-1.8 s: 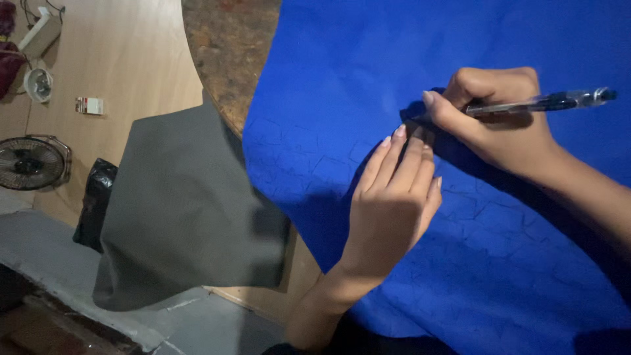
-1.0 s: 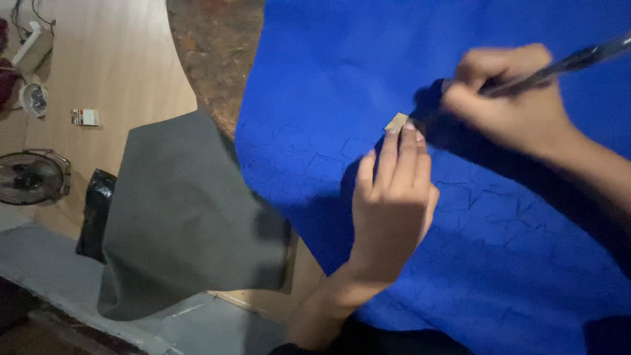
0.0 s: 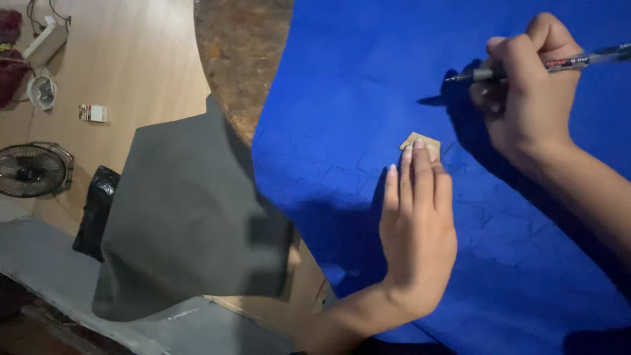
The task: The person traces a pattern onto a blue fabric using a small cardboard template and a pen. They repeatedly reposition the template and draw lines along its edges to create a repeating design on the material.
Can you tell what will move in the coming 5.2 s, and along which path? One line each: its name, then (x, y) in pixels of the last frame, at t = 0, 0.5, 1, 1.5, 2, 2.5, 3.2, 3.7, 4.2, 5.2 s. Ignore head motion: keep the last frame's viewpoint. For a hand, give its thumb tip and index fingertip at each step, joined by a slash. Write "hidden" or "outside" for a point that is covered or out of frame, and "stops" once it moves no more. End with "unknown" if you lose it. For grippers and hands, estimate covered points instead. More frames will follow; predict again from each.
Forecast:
black pen: (547, 66) (552, 66) (510, 100) (495, 110) (471, 125) (503, 97) (575, 116) (530, 185) (513, 180) (507, 180)
small cardboard template: (420, 147) (424, 148) (421, 146) (423, 154) (413, 159) (425, 149) (426, 152) (427, 155) (427, 153) (413, 149)
left hand: (438, 196)/(436, 162) (427, 197)/(436, 155) (428, 201)/(437, 163) (430, 192)/(436, 174) (432, 188)/(440, 162) (435, 187)/(438, 158) (393, 162)/(425, 161) (393, 147)/(430, 146) (387, 149)/(416, 150) (390, 149)/(408, 149)
right hand: (493, 37)/(534, 69) (492, 36)/(531, 65) (429, 86)/(475, 112) (418, 113)/(447, 136) (404, 123)/(436, 149) (437, 103)/(480, 121) (496, 95)/(547, 130) (440, 163)/(474, 184) (432, 171)/(457, 182) (441, 145)/(482, 179)

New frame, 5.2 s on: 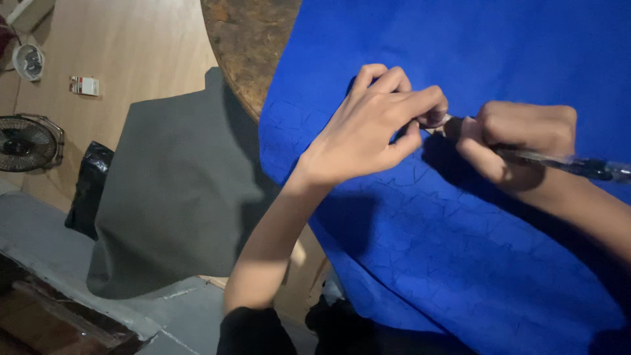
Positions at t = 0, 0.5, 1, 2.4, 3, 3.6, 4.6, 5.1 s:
black pen: (537, 159) (537, 162) (539, 164) (529, 70) (533, 65) (520, 114) (579, 65) (595, 50)
small cardboard template: (437, 123) (436, 124) (438, 124) (444, 120) (443, 120) hidden (440, 126) (409, 74)
left hand: (411, 123)/(432, 123) (412, 123)/(433, 124) (415, 126)/(434, 122) (471, 163)/(457, 152) (468, 160)/(465, 131) (477, 175)/(471, 176) (496, 182)/(464, 136) (381, 121)/(400, 69)
right hand: (466, 121)/(509, 157) (465, 116)/(508, 160) (462, 121)/(507, 158) (435, 68)/(489, 94) (438, 61)/(488, 87) (430, 108)/(476, 128) (498, 53)/(496, 87) (500, 32)/(540, 48)

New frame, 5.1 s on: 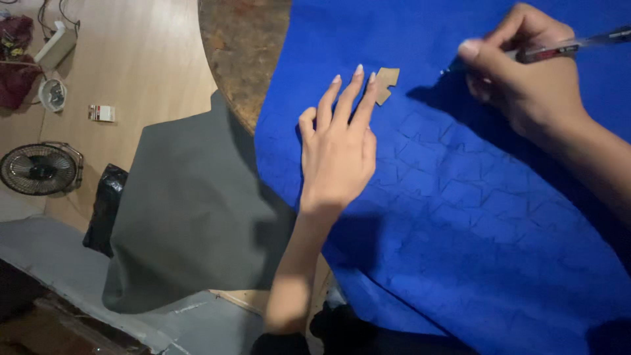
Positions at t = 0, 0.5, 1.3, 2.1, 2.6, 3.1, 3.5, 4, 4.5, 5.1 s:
black pen: (544, 53) (538, 78) (530, 85) (534, 89) (538, 98) (516, 81) (515, 79) (506, 87) (516, 77) (541, 65)
left hand: (364, 128)/(375, 80) (418, 161)/(361, 72) (416, 154)/(373, 79) (417, 153)/(374, 79) (415, 154)/(371, 75) (413, 154)/(369, 75) (416, 153)/(371, 75) (416, 153)/(361, 71) (412, 155)/(397, 129) (410, 156)/(399, 118)
right hand: (460, 43)/(497, 54) (447, 87)/(504, 99) (442, 92)/(496, 101) (448, 96)/(495, 108) (447, 103)/(490, 118) (421, 87)/(472, 102) (423, 86)/(471, 99) (423, 95)/(471, 104) (435, 96)/(477, 100) (441, 74)/(471, 82)

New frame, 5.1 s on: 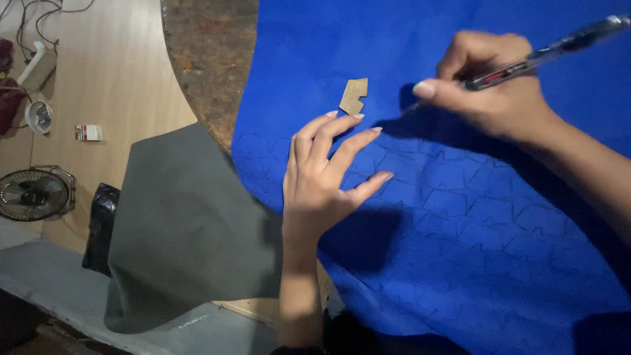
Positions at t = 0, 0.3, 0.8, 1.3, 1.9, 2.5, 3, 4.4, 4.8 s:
black pen: (518, 69) (512, 88) (505, 98) (518, 95) (521, 100) (524, 108) (517, 95) (497, 121) (535, 63)
left hand: (391, 170)/(376, 133) (391, 169)/(375, 137) (392, 170)/(362, 132) (392, 167)/(365, 120) (391, 168)/(369, 122) (391, 168)/(354, 128) (390, 168)/(369, 153) (391, 169)/(377, 119) (362, 133)/(352, 98)
right hand: (417, 83)/(448, 89) (411, 102)/(465, 111) (405, 104)/(461, 114) (418, 107)/(478, 114) (419, 108)/(477, 118) (423, 112)/(476, 128) (411, 106)/(467, 124) (404, 123)/(454, 136) (464, 38)/(504, 65)

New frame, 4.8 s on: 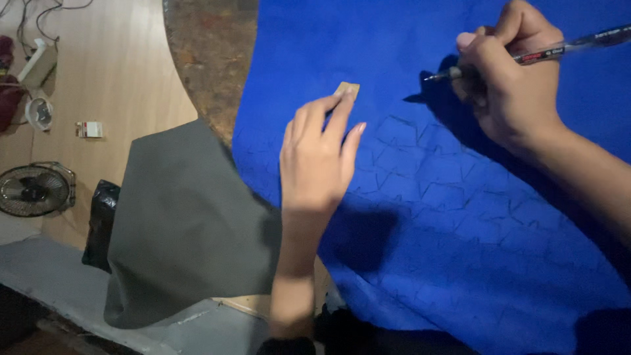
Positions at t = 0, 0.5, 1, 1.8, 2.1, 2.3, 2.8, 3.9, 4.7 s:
black pen: (532, 56) (514, 66) (591, 108) (621, 287) outside outside outside (611, 139) (581, 157)
small cardboard template: (346, 93) (347, 97) (447, 139) (454, 129) (470, 144) (473, 157) (453, 160) (450, 154) (453, 151)
blue fabric sheet: (440, 170) (440, 170) (500, 193) (536, 187) (539, 197) (541, 210) (506, 236) (518, 204) (518, 204)
left hand: (362, 126)/(353, 91) (349, 110)/(357, 91) (458, 166)/(459, 136) (484, 182)/(478, 125) (486, 193)/(487, 148) (482, 203)/(489, 162) (460, 202)/(464, 167) (434, 198)/(457, 163) (445, 190)/(463, 160)
right hand: (463, 31)/(502, 58) (450, 44)/(489, 66) (579, 64)/(590, 96) (548, 274)/(563, 224) (577, 198)/(615, 158) (578, 196)/(605, 165) (615, 116)/(582, 117) (484, 132)/(529, 147) (486, 127)/(536, 163)

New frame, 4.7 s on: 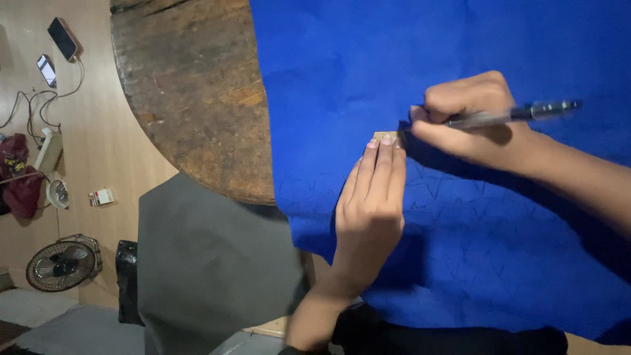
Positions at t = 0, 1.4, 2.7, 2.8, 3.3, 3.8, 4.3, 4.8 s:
black pen: (493, 117) (470, 87) (425, 115) (433, 93) (450, 71) (534, 9) (515, 149) (485, 152)
left hand: (388, 178)/(399, 146) (396, 172)/(397, 153) (414, 186)/(398, 156) (413, 182)/(398, 161) (410, 181)/(393, 151) (399, 153)/(387, 151) (382, 158)/(392, 149) (381, 157)/(389, 149)
right hand: (406, 112)/(457, 133) (390, 117)/(435, 118) (368, 136)/(395, 146) (376, 115)/(398, 126) (381, 99)/(419, 101) (449, 2)/(501, 17) (433, 139)/(477, 160) (402, 151)/(441, 161)

